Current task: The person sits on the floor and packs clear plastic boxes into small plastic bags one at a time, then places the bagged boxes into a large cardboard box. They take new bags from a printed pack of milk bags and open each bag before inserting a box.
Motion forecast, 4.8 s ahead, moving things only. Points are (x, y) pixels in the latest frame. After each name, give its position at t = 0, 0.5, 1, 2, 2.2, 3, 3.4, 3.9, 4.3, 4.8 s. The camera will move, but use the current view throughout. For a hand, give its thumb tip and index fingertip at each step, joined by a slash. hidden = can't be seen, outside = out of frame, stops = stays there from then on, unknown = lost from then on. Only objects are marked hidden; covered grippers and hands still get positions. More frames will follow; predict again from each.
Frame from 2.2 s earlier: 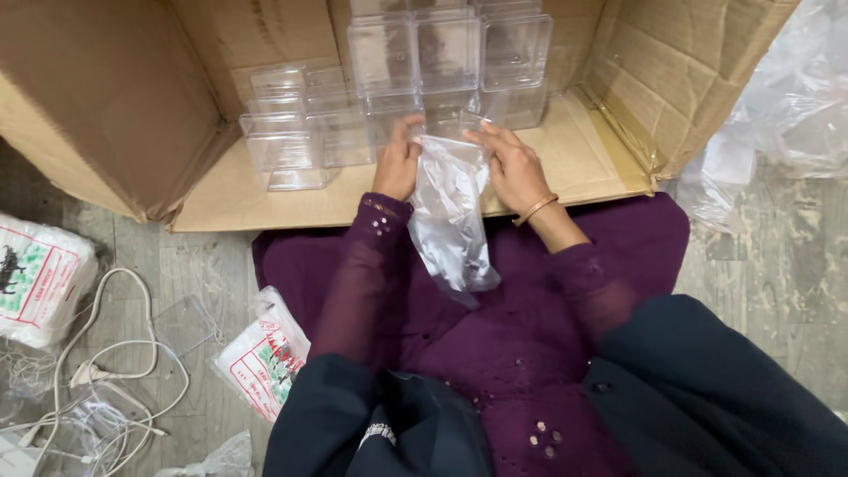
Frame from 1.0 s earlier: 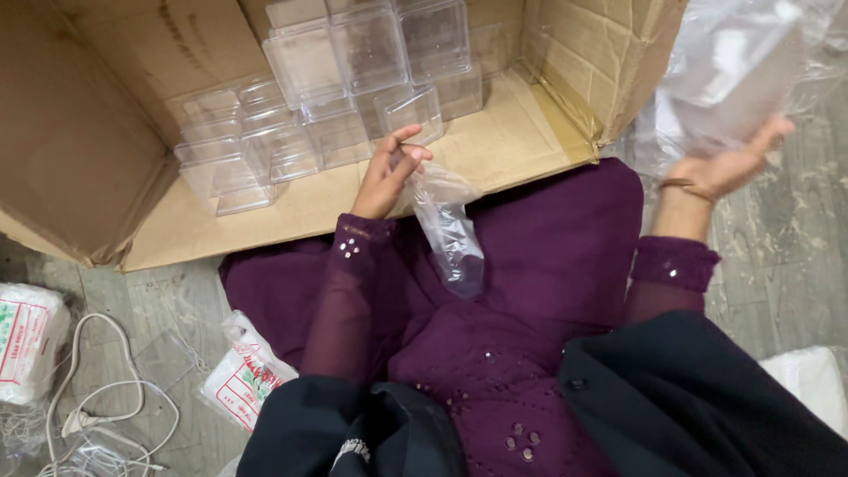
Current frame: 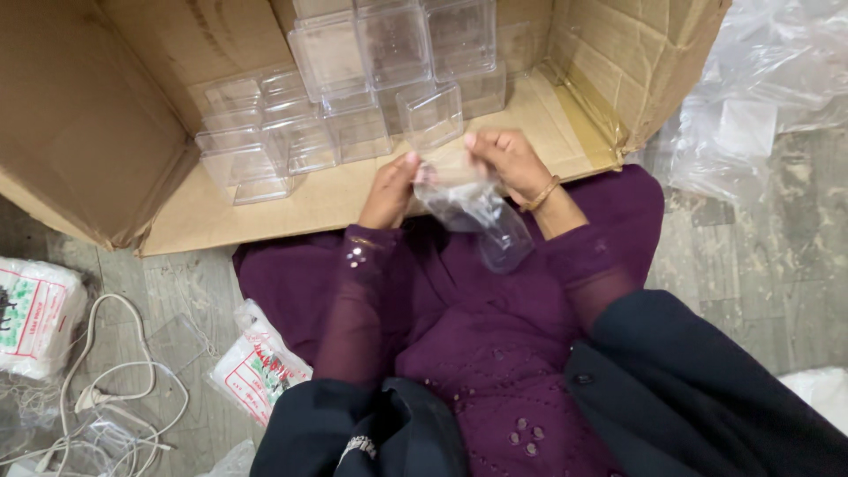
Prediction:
small clear plastic bag: (474, 212) (449, 153) (481, 214) (671, 140) (749, 189) (732, 53) (732, 53) (732, 53) (732, 53) hidden
clear plastic box: (431, 115) (436, 126) (471, 205) (671, 139) (748, 191) (732, 53) (732, 53) (732, 53) (732, 53) hidden
left hand: (408, 154)/(428, 164) (396, 109)/(392, 90) (416, 166)/(425, 159) (446, 212)/(440, 161) (424, 211)/(433, 167) (425, 221)/(436, 173) (429, 211)/(440, 166) (435, 198)/(444, 153) (440, 193)/(441, 143) (269, 243)/(260, 220)
right hand: (469, 137)/(473, 159) (457, 79)/(454, 71) (504, 154)/(499, 142) (742, 147)/(716, 111) (812, 229)/(792, 190) (795, 31)/(746, 40) (646, 85)/(688, 44) (616, 91)/(647, 67) (610, 74)/(631, 52) (468, 166)/(455, 155)

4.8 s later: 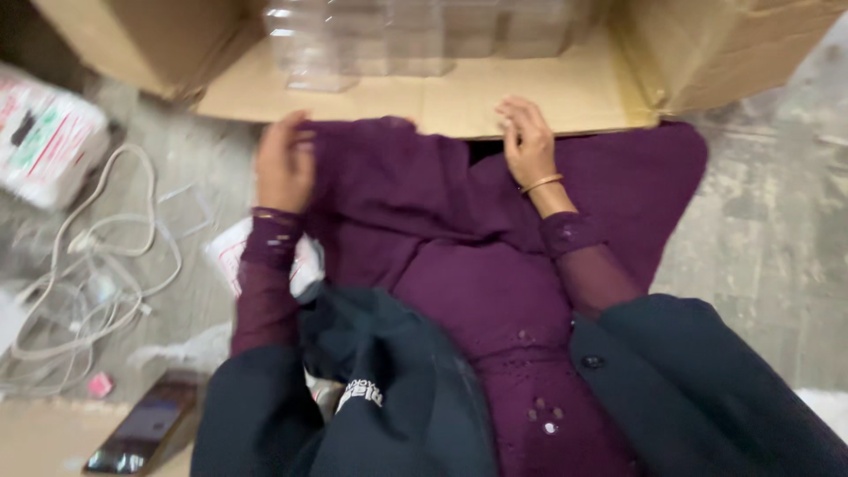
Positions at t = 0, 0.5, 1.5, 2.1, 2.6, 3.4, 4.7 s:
thin printed pack of milk bags: (245, 254) (272, 253) (365, 170) (354, 208) (331, 198) (336, 147) (336, 147)
small clear plastic bag: hidden hidden hidden hidden hidden (373, 145) (405, 139)
left hand: (302, 148)/(299, 121) (289, 215)/(282, 216) (254, 179)/(245, 167) (281, 270)/(285, 252) (249, 224)/(239, 200) (345, 137)/(339, 98) (369, 83)/(372, 97)
right hand: (509, 122)/(499, 107) (488, 140)/(481, 129) (484, 143)/(476, 137) (430, 155)/(422, 149) (412, 172)/(414, 167) (394, 158)/(402, 148) (440, 113)/(424, 120)

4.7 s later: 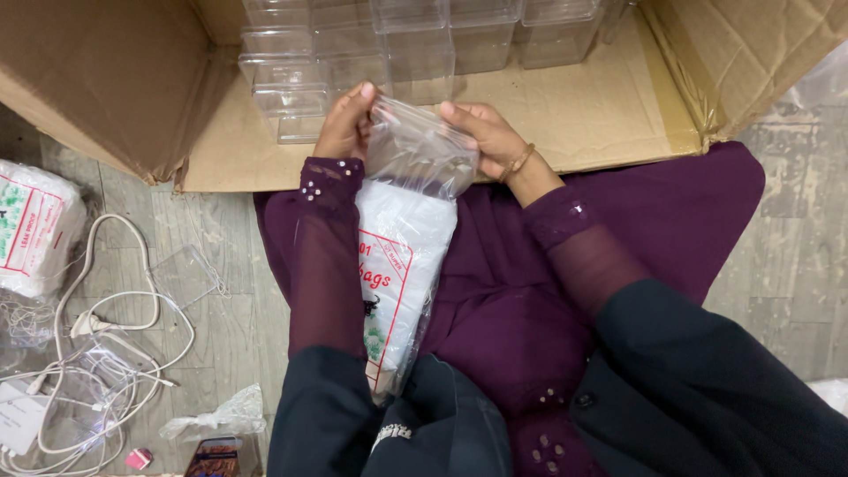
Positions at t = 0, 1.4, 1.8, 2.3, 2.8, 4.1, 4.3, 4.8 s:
small clear plastic bag: (417, 148) (515, 169) (814, 121) (780, 109) (805, 119) stops
clear plastic box: (420, 69) (515, 176) (804, 134) (779, 110) (799, 115) stops
stack of clear plastic boxes: (292, 103) (292, 103) (292, 103) (282, 102) (340, 128) (430, 85) stops
stack of clear plastic boxes: hidden (277, 31) (277, 31) (277, 31) (277, 31) (277, 31) (280, 26) (286, 52)
left hand: (370, 89)/(375, 102) (482, 89)/(487, 81) (337, 57)/(290, 2) (280, 124)/(233, 46) (330, 165)/(288, 92) (329, 83)/(297, 16) (327, 82)/(311, 31) (281, 94)/(243, 15)
right hand: (453, 113)/(436, 122) (566, 114)/(543, 130) outside/(832, 101) (821, 99)/(807, 96) (619, 107)/(632, 86) (576, 121)/(579, 112) (577, 122)/(580, 113) (579, 127)/(583, 120)

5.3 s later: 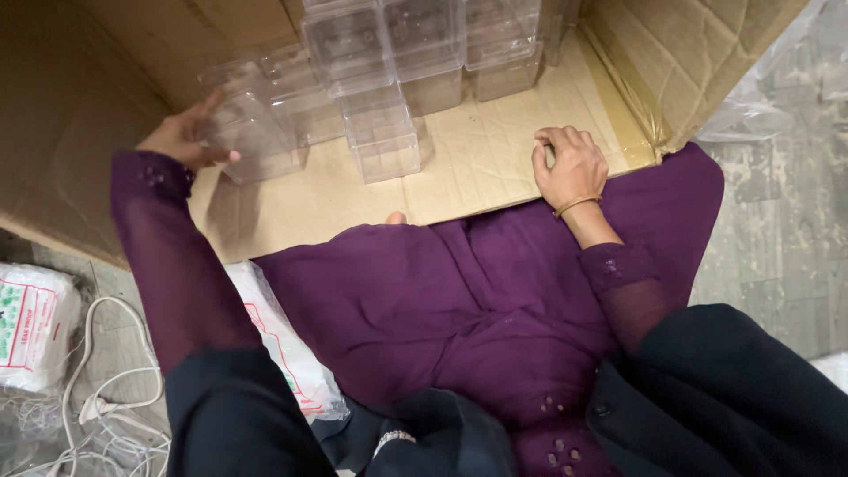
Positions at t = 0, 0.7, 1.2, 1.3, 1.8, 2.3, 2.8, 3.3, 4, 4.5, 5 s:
stack of clear plastic boxes: (254, 135) (470, 143) (447, 115) stops
clear plastic box: (228, 82) (228, 82) (228, 82) (231, 85) (244, 97) (261, 119) (313, 135) stops
stack of clear plastic boxes: (502, 32) (502, 32) (502, 32) (502, 32) (502, 32) (502, 32) (502, 32) (502, 13) (512, 96) (505, 81) (505, 81)
left hand: (234, 159)/(216, 91) (459, 184)/(451, 104) (370, 136)/(352, 85) (284, 105)/(228, 51) (251, 104)/(228, 51) (252, 149)/(218, 99) (306, 144)/(267, 53) (298, 119)/(259, 75) (251, 102)/(268, 79) stops
right hand: (538, 146)/(538, 138) (560, 119)/(553, 118) (546, 127)/(544, 127) (545, 129)/(545, 128) (552, 138)/(551, 139) (548, 137)/(549, 137) (546, 141)/(546, 143) (512, 41)/outside (525, 135)/(516, 48) outside (486, 22)/outside

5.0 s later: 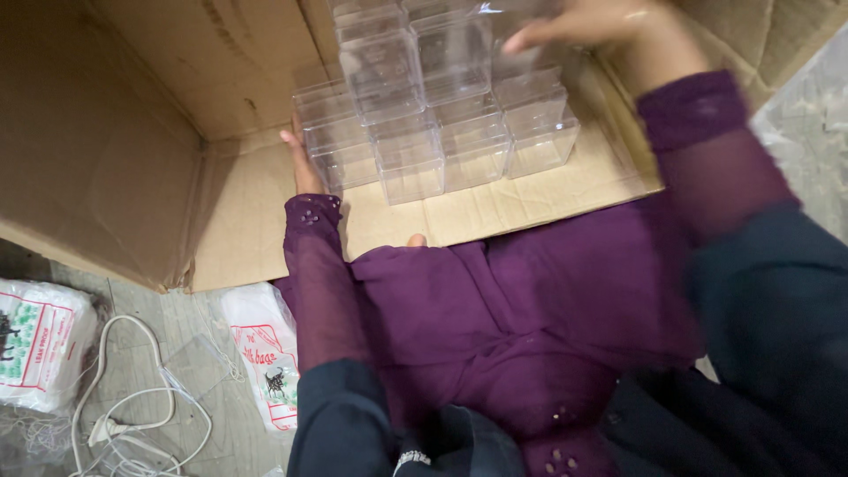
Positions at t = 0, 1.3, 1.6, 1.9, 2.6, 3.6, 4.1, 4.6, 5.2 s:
stack of clear plastic boxes: (523, 37) (580, 182) stops
stack of clear plastic boxes: (452, 58) (444, 32) (454, 19) (504, 146) (505, 192) stops
stack of clear plastic boxes: (382, 76) (382, 76) (382, 76) (382, 76) (382, 76) (420, 212) (438, 209) (437, 217) (437, 217)
clear plastic box: hidden hidden hidden hidden hidden (382, 43) (382, 43) (383, 56) (385, 76)
left hand: (277, 126)/(293, 103) (287, 126)/(300, 104) (290, 128)/(306, 107) (285, 120)/(301, 100) (283, 119)/(300, 95) (291, 123)/(307, 101) (297, 128)/(310, 106) (297, 129)/(313, 106) (252, 138)/(290, 111)
right hand: (506, 53)/outside (445, 50)/outside (471, 34)/outside (543, 184)/(518, 96) (517, 225)/(489, 154) (448, 238)/(421, 158) (461, 251)/(434, 165) unknown

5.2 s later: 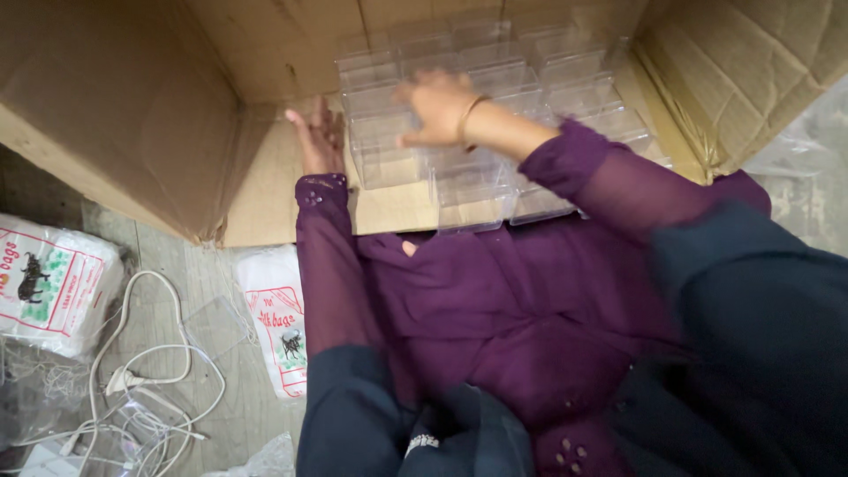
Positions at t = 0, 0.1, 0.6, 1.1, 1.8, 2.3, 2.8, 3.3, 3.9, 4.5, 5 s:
thin printed pack of milk bags: (278, 322) (278, 322) (278, 322) (269, 301) (425, 335) (434, 335) (473, 363) stops
small clear plastic bag: hidden hidden hidden hidden hidden hidden (498, 229) (535, 228) (560, 246) (587, 209) (609, 228)
left hand: (282, 108)/(320, 87) (281, 111)/(310, 90) (301, 258)/(245, 243) (246, 306)/(244, 280) (405, 281)/(379, 248) (419, 271)/(389, 238) (500, 223)/(513, 195) (548, 220)/(539, 211) (554, 193)/(546, 209) (547, 169)/(546, 151) (576, 183)/(584, 178)
right hand: (405, 141)/(395, 93) (422, 124)/(417, 81) (464, 194)/(458, 159) (479, 166)/(476, 135) (490, 233)/(481, 227) (463, 251)/(473, 237) (508, 225)/(505, 218) (572, 200)/(576, 196) (597, 195)/(590, 185) (650, 136)/(639, 118) (666, 172)/(657, 165)

